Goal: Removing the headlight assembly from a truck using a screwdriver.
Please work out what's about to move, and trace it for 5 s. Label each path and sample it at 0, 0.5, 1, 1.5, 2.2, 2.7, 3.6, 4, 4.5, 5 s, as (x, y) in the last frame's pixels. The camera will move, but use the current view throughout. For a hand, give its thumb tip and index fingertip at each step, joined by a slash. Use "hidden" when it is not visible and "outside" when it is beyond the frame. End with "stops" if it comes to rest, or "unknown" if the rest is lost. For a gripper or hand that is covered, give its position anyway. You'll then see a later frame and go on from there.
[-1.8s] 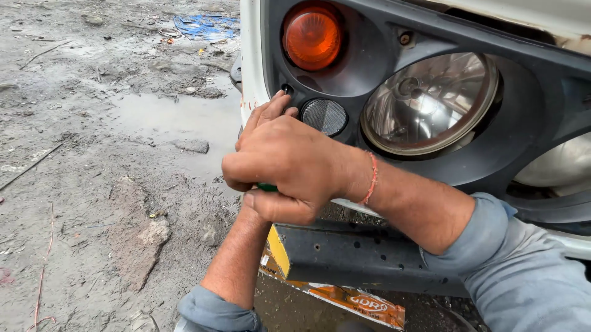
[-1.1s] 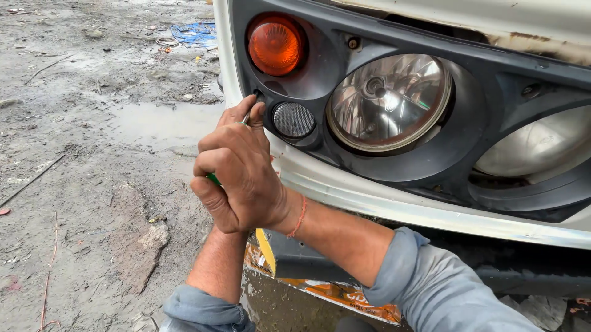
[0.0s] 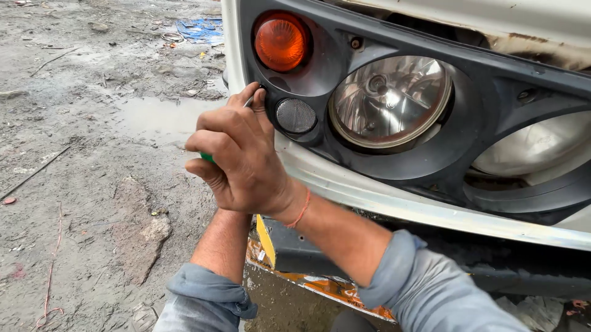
green-handled screwdriver: (235, 120) (240, 130) (214, 144) (216, 135) (231, 145) (230, 142) (227, 129) (236, 138) (233, 131) (236, 138)
left hand: (263, 108)/(252, 89) (254, 113)/(247, 98) (187, 184)/(196, 138) (207, 163)/(186, 140) (221, 143)/(211, 181) (239, 144)/(201, 156) (238, 136)/(217, 159) (236, 129)/(208, 152) (240, 144)/(213, 143) (244, 137)/(233, 167)
right hand: (173, 167)/(183, 152) (198, 191)/(210, 171) (169, 170)/(181, 150) (428, 213)/(447, 187) (456, 235)/(487, 198) (454, 224)/(487, 191) (465, 220)/(496, 189) (460, 220)/(491, 192) (455, 219)/(487, 191) (456, 218)/(485, 187)

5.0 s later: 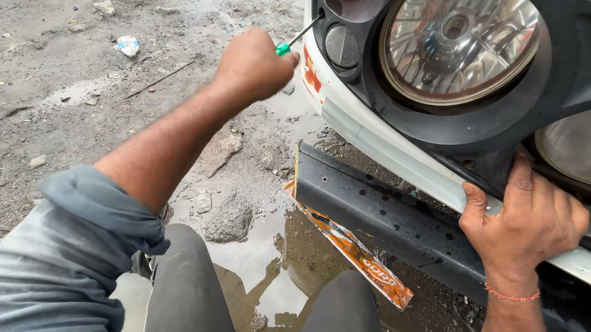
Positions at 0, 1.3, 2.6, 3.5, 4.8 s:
left hand: (289, 48)/(275, 73) (280, 44)/(264, 68) (294, 55)/(274, 71) (273, 55)/(264, 48) (277, 56)/(277, 42)
right hand: (470, 191)/(521, 170) (472, 194)/(523, 182) (474, 192)/(526, 179) (472, 191)/(524, 178) (277, 106)/(273, 75)

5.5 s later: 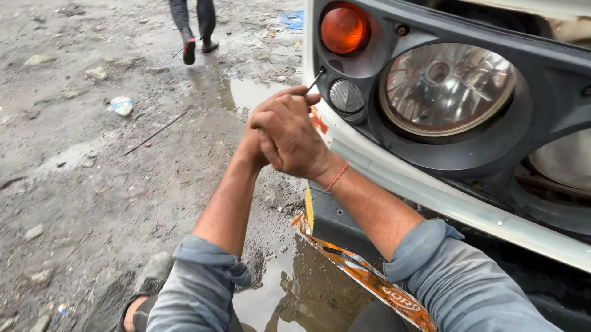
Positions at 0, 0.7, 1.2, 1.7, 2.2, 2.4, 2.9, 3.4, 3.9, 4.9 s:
green-handled screwdriver: (302, 99) (294, 97) (292, 100) (293, 97) (296, 101) (294, 99) (295, 92) (286, 98) (286, 92) (290, 104)
left hand: (289, 100)/(308, 89) (308, 104)/(315, 84) (301, 101)/(307, 80) (305, 101)/(305, 83) (317, 99)/(317, 83) (317, 100)/(319, 81) (310, 102)/(309, 83) (315, 101)/(310, 81) (306, 105)/(300, 83) (296, 125)/(293, 109)
right hand: (258, 131)/(254, 123) (261, 122)/(265, 114) (253, 113)/(258, 108) (251, 123)/(261, 120) (247, 113)/(259, 110) (246, 140)/(256, 131) (253, 133)/(255, 124) (250, 134)/(244, 129) (239, 123)/(245, 116) (254, 143)/(258, 130)

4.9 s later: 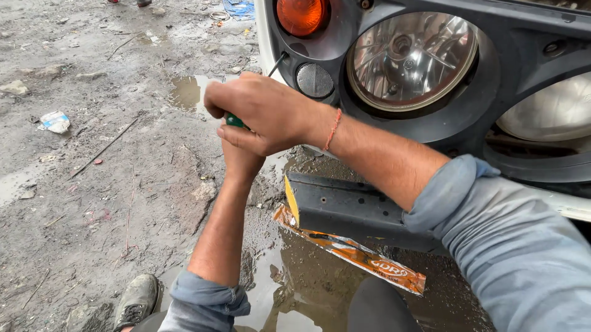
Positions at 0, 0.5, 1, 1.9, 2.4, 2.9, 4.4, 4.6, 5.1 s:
green-handled screwdriver: (257, 92) (254, 93) (251, 104) (251, 112) (255, 111) (251, 110) (250, 93) (257, 94) (242, 219)
black plastic headlight bezel: (499, 88) (499, 88) (499, 88) (499, 88) (499, 88) (499, 88) (487, 91) (492, 91) (506, 199)
left hand: (266, 114)/(261, 97) (241, 135)/(219, 104) (230, 132)/(226, 102) (256, 135)/(236, 126) (251, 124)/(230, 119) (254, 119)/(231, 137) (251, 107)/(228, 103) (256, 94)/(231, 122) (246, 231)/(217, 272)
right hand: (225, 142)/(226, 127) (227, 135)/(219, 121) (230, 140)/(241, 108) (253, 120)/(231, 107) (252, 118)/(244, 106) (253, 118)/(242, 105) (320, 75)/(346, 50) (323, 73)/(343, 60) (339, 178)/(351, 166)

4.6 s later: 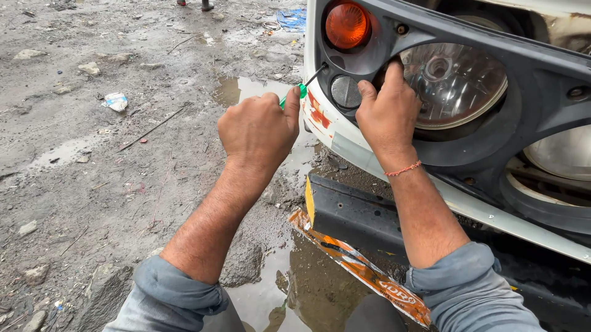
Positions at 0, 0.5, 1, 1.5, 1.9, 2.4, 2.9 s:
green-handled screwdriver: (299, 92) (270, 195) outside outside outside outside outside
black plastic headlight bezel: (525, 115) (525, 218) outside outside outside outside outside
left hand: (299, 91)/(273, 113) (271, 205)/(240, 236) outside outside outside outside outside
right hand: (361, 82)/(382, 73) (362, 179)/(375, 170) outside outside outside outside outside/(444, 330)

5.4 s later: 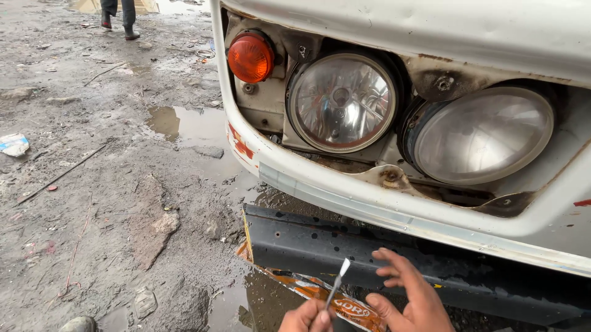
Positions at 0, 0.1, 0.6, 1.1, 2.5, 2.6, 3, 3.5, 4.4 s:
green-handled screwdriver: (327, 307) (320, 269) (354, 218) (411, 242) (435, 163) (437, 163) (443, 159) (505, 195) (312, 30)
left hand: (320, 317)/(327, 320) (326, 273)/(335, 275) (327, 200)/(341, 205) (401, 188)/(403, 196) (441, 149)/(434, 163) (441, 148)/(435, 161) (441, 147)/(436, 160) (365, 183)/(362, 179) (312, 44)/(312, 14)
right hand: (364, 309)/(360, 265) (363, 300)/(368, 254) (382, 258)/(388, 232) (423, 281)/(433, 270) (473, 219)/(489, 207) (514, 228)/(529, 216) (462, 190)/(475, 178) (552, 218)/outside (313, 11)/outside

